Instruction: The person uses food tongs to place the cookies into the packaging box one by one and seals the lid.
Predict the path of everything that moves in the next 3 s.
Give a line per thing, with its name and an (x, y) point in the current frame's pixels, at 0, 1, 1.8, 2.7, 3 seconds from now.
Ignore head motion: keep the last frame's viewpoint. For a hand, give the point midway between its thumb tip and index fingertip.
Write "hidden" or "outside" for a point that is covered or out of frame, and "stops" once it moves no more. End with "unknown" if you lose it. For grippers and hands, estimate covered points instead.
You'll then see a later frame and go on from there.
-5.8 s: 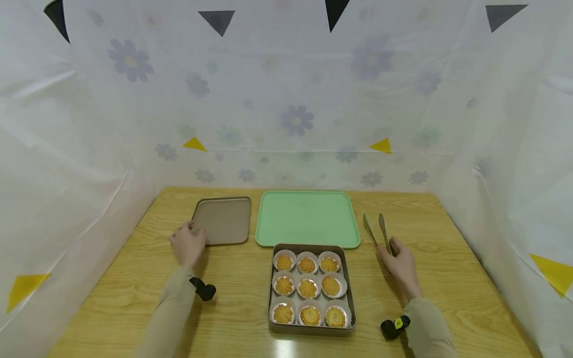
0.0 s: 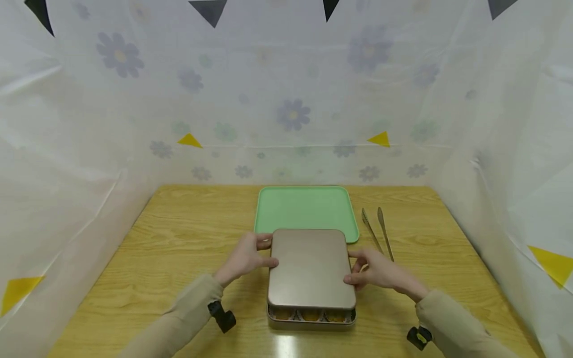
square bronze metal tin lid: (310, 266) (311, 277) stops
right hand: (345, 265) (349, 278) stops

